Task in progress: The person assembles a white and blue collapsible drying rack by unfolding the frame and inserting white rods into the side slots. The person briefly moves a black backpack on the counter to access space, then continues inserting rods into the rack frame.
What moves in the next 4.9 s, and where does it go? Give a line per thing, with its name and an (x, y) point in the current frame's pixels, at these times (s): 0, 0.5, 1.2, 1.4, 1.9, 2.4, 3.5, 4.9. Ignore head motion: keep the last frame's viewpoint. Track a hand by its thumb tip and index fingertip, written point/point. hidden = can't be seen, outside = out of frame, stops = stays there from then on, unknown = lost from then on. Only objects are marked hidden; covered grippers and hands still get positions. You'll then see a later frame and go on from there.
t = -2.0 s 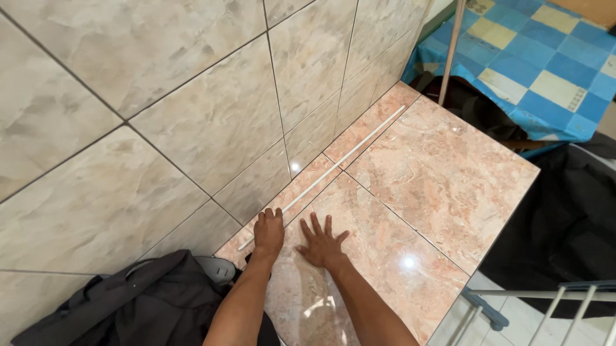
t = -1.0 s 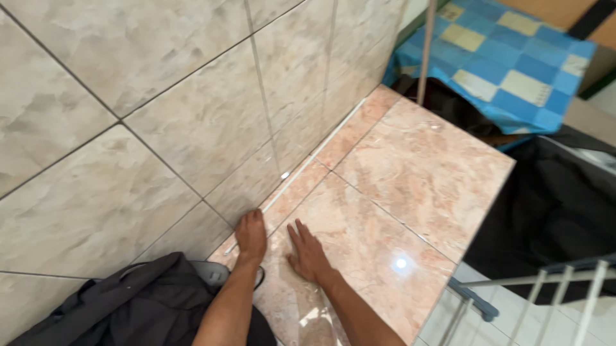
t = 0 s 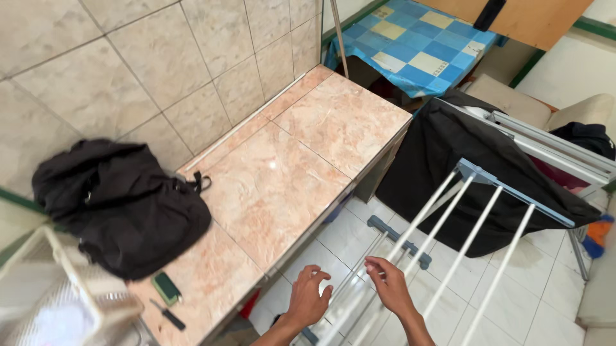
white and blue drying rack: (424, 259) (424, 259) (409, 252) (415, 251) (412, 251) (413, 249) (429, 260) (426, 254)
white rack rod: (496, 281) (496, 281) (478, 308) (483, 303) (478, 288) (481, 299) (520, 330) (503, 317)
left hand: (330, 287)/(328, 279) outside/(348, 332) outside outside outside outside outside outside
right hand: (370, 267)/(367, 259) (403, 341)/(400, 331) outside outside outside/(431, 341) outside outside outside

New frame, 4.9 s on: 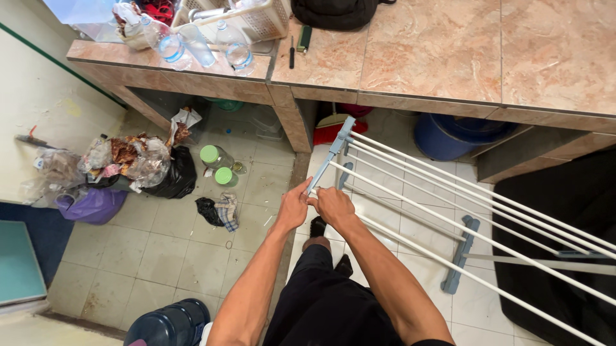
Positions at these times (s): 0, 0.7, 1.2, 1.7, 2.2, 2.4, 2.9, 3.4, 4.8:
white and blue drying rack: (467, 221) (471, 231) (458, 226) (431, 227) (449, 227) (444, 226) (458, 232) (455, 232) (452, 227)
white rack rod: (462, 274) (450, 264) (440, 263) (422, 269) (460, 287) (451, 288) (448, 283) (447, 286) (441, 280)
left hand: (305, 191)/(311, 177) (344, 218)/(356, 204) (385, 236)/(376, 227) (379, 236)/(357, 235) (472, 311)/(474, 299) (504, 332)/(495, 318) (515, 318)/(480, 312) (517, 323)/(485, 315) (535, 339)/(496, 329)
right hand: (308, 200)/(322, 200) (362, 228)/(376, 227) (519, 315)/(511, 315) (511, 324)/(493, 309) outside outside outside outside outside

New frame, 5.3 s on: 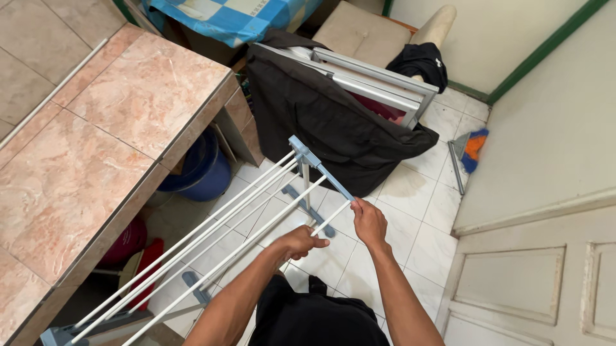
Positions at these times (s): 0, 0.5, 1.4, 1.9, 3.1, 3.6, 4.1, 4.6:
left hand: (329, 241)/(315, 244) (320, 242)/(314, 239) (319, 225)/(319, 242) (314, 237)/(307, 247) (308, 233)/(308, 251) (311, 232)/(308, 250) (314, 239)/(310, 248) (318, 237)/(310, 243)

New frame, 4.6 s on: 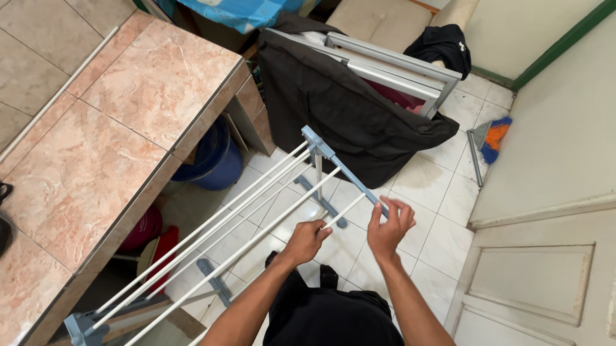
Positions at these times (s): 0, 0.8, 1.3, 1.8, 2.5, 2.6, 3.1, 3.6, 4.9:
left hand: (332, 230)/(324, 235) (325, 238)/(314, 244) (320, 227)/(317, 249) (324, 242)/(311, 247) (323, 244)/(312, 239) (322, 243)/(311, 238) (327, 251)/(317, 238) (330, 250)/(317, 246) (329, 248)/(319, 244)
right hand: (375, 207)/(380, 200) (341, 214)/(342, 214) (333, 222)/(332, 216) (332, 217)/(335, 218) (330, 216)/(328, 214) (328, 215)/(327, 215) (329, 218)/(328, 215) stops

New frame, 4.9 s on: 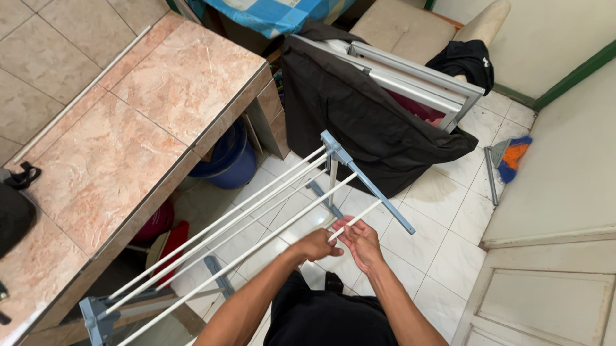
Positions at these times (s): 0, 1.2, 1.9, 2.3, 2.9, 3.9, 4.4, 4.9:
left hand: (340, 254)/(331, 250) (339, 250)/(331, 243) (346, 254)/(333, 249) (342, 252)/(334, 244) (338, 240)/(330, 242) stops

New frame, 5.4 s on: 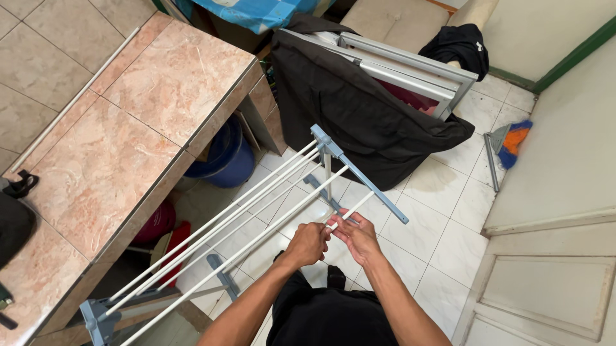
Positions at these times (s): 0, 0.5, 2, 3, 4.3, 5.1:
left hand: (331, 227)/(327, 240) (334, 231)/(327, 235) (332, 225)/(332, 228) (340, 228)/(333, 225) (340, 229)/(335, 230) (346, 224)/(338, 220)
right hand: (339, 218)/(340, 214) (343, 209)/(346, 211) (347, 210)/(350, 206) (344, 206)/(348, 208) (349, 206)/(353, 207) (354, 200)/(353, 204)

